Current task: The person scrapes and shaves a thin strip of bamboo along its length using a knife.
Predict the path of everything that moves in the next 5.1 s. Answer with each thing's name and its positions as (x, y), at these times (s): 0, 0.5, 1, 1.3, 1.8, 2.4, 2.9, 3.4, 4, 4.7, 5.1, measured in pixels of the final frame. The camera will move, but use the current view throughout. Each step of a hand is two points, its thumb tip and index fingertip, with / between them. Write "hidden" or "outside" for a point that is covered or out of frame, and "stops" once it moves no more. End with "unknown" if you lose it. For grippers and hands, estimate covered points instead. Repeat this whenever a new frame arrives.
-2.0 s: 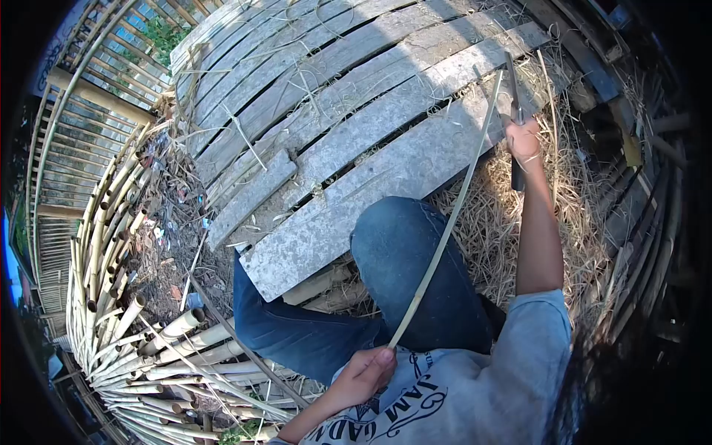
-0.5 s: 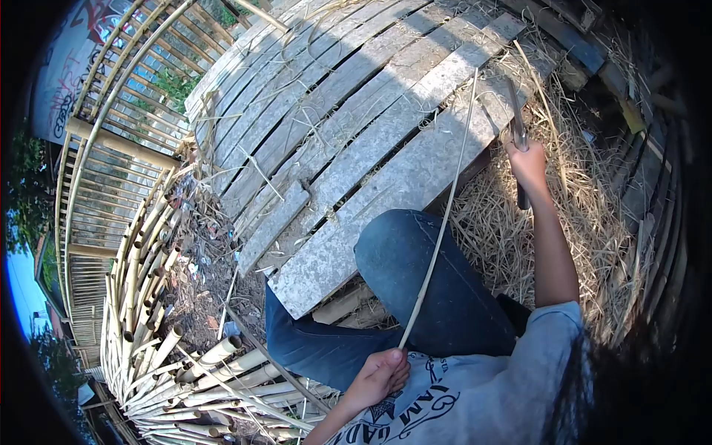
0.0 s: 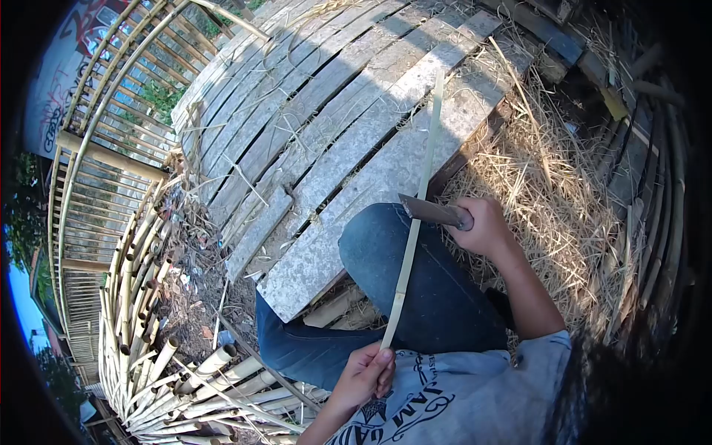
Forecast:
thin bamboo strip: (413, 237) (415, 222) (420, 212) (416, 204) (416, 210) (414, 216) (420, 214) (415, 212) (404, 212) (414, 210) (415, 213)
metal-handled knife: (454, 216) (442, 233) (445, 233) (441, 229) (446, 154) (447, 125) (464, 81) (483, 163) (460, 185) (440, 235) (440, 246)
left hand: (386, 348)/(389, 369) (375, 335)/(383, 361) (380, 331)/(386, 358) (379, 327)/(382, 356) (377, 340)/(380, 367) (375, 343)/(378, 369) (373, 350)/(374, 376) (378, 342)/(379, 367) (377, 337)/(387, 363) (392, 337)/(390, 351) (383, 333)/(388, 351)
right hand: (454, 225)/(464, 222) (449, 241)/(451, 228) (448, 240)/(450, 224) (444, 239)/(447, 224) (440, 160)/(448, 163) (444, 131)/(451, 135) (460, 88)/(468, 93) (468, 171)/(481, 183) (450, 190)/(461, 197) (453, 233)/(460, 227) (449, 245)/(455, 238)

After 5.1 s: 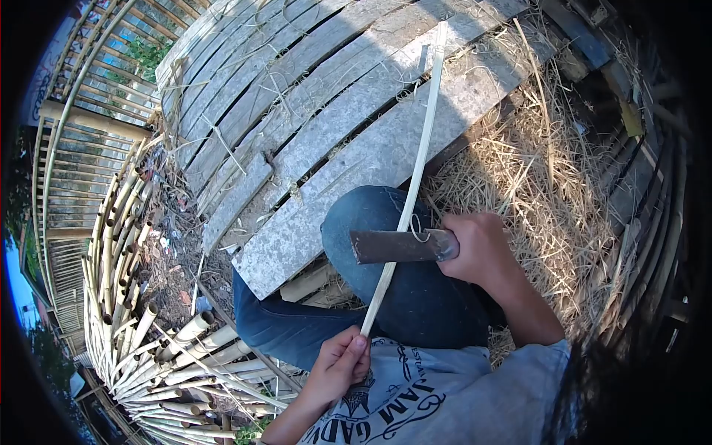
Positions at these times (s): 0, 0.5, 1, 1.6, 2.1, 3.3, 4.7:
thin bamboo strip: (409, 204) (402, 210) (395, 210) (405, 213) (398, 212) (390, 210) (400, 201)
metal-handled knife: (434, 246) (426, 243) (424, 172) (454, 84) (442, 193) (436, 79) (456, 122)
left hand: (361, 337)/(365, 355) (362, 335)/(367, 356) (360, 337)/(364, 359) (355, 350)/(359, 368) (356, 344)/(360, 359) (357, 343)/(360, 362) (354, 356)/(352, 361)
right hand: (443, 246)/(452, 239) (435, 243)/(445, 230) (430, 177)/(440, 174) (457, 97)/(464, 103) (447, 201)/(457, 196) (437, 91)/(452, 93) (471, 132)/(478, 132)

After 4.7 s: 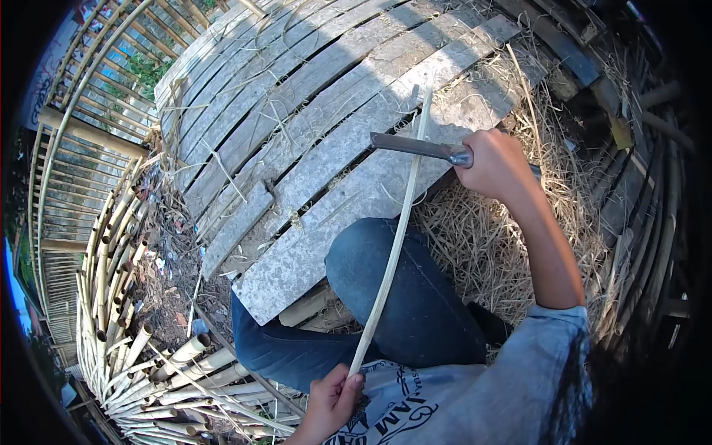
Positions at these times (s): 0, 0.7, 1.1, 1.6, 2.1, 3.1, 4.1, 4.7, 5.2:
thin bamboo strip: (400, 231) (410, 229) (402, 231) (403, 238) (403, 247) (411, 226) (279, 281) (282, 252) (398, 171)
metal-handled knife: (454, 155) (498, 139) (471, 188) (461, 158) (473, 130) (498, 196) (472, 143) (451, 172) (491, 137)
left hand: (360, 378)/(358, 383) (352, 379)/(352, 382) (360, 377)/(358, 378) (359, 386)/(349, 383) (359, 387)/(348, 393) (361, 375)/(352, 377) outside outside outside
right hand: (468, 165)/(474, 163) (494, 153)/(501, 158) (468, 195)/(484, 205) (479, 168)/(486, 163) (485, 137)/(488, 134) (475, 191)/(463, 204) (400, 120)/(404, 124) (414, 127)/(409, 135) (453, 115)/(436, 136)

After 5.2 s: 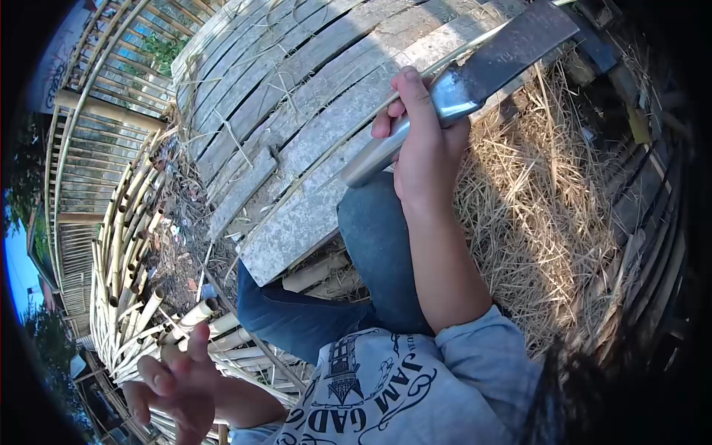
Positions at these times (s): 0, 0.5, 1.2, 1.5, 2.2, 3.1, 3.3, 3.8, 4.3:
thin bamboo strip: (362, 126) (393, 179) (401, 249) (396, 249) (393, 246) (399, 226) (399, 230) (395, 233) (391, 239)
metal-handled knife: (459, 92) (522, 100) (447, 194) (437, 199) (435, 200) (475, 122) (474, 132) (477, 158) (485, 167)
left hand: outside/(148, 413) (302, 272)/(286, 285) (349, 340)/(355, 354) (351, 333)/(353, 353) (347, 337)/(347, 359) (328, 333)/(322, 337) (327, 334)/(321, 337) (325, 333)/(318, 335) (319, 331)/(310, 333)
right hand: (414, 70)/(402, 92) (483, 78)/(475, 92) (416, 206)/(433, 225) (408, 206)/(424, 224) (405, 210)/(415, 220) (472, 123)/(472, 151) (471, 126)/(471, 160) (472, 151)/(473, 187) (482, 162)/(478, 198)

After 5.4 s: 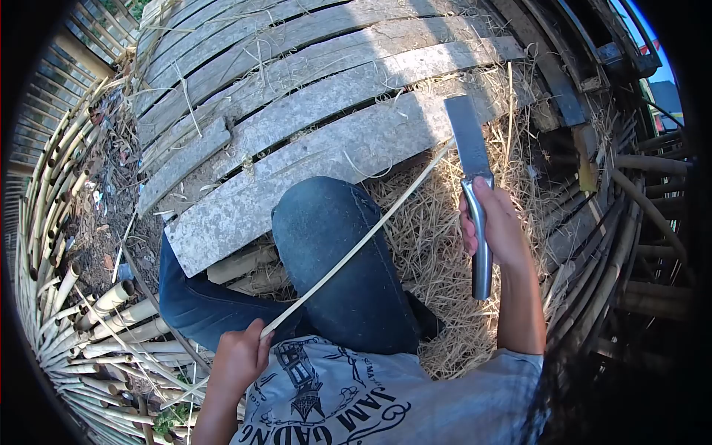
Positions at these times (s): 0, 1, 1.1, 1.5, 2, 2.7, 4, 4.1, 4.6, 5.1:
thin bamboo strip: (354, 251) (346, 257) (347, 255) (339, 259) (339, 264) (343, 263) (331, 274) (332, 274) (326, 281) (322, 282)
metal-handled knife: (477, 181) (465, 183) (469, 177) (449, 195) (460, 188) (461, 192) (435, 231) (449, 215) (434, 229) (413, 252)
left hand: (271, 335)/(259, 337) (274, 334)/(262, 337) (271, 334)/(260, 337) (271, 338)/(262, 340) (273, 334)/(261, 337) (276, 330)/(265, 334) (283, 324)/(268, 327) (287, 323)/(272, 326) (294, 319)/(279, 319) (297, 315)/(280, 316)
right hand: (477, 177)/(464, 209) (468, 180)/(456, 214) (470, 172)/(457, 203) (448, 190)/(440, 223) (467, 177)/(455, 208) (465, 183)/(450, 213) (436, 224)/(426, 250) (450, 213)/(434, 236) (432, 228)/(421, 249) (412, 250)/(410, 274)

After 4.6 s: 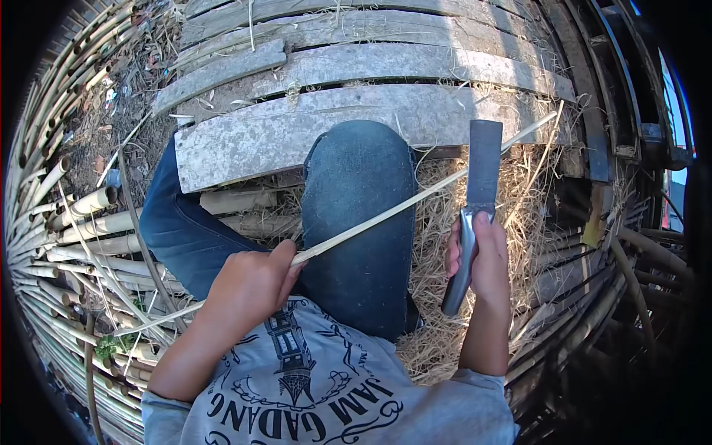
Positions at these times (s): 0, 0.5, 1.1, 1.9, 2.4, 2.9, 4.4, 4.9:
thin bamboo strip: (350, 233) (348, 232) (344, 234) (358, 229) (369, 227) (364, 225) (358, 226) (351, 226)
metal-handled knife: (477, 214) (453, 229) (444, 226) (488, 207) (443, 225) (460, 207) (470, 233) (476, 225)
left hand: (302, 265)/(284, 261) (306, 261)/(286, 257) (312, 259)/(297, 255) (327, 250)/(313, 246) (332, 248)/(321, 243) (331, 247)/(317, 240) (330, 245)/(314, 238) (287, 262)/(259, 259)
right hand: (477, 211)/(458, 230) (455, 226)/(440, 251) (446, 221)/(432, 240) (493, 199)/(469, 225) (455, 216)/(437, 245) (462, 202)/(443, 227) (479, 224)/(449, 240) (484, 219)/(455, 234)

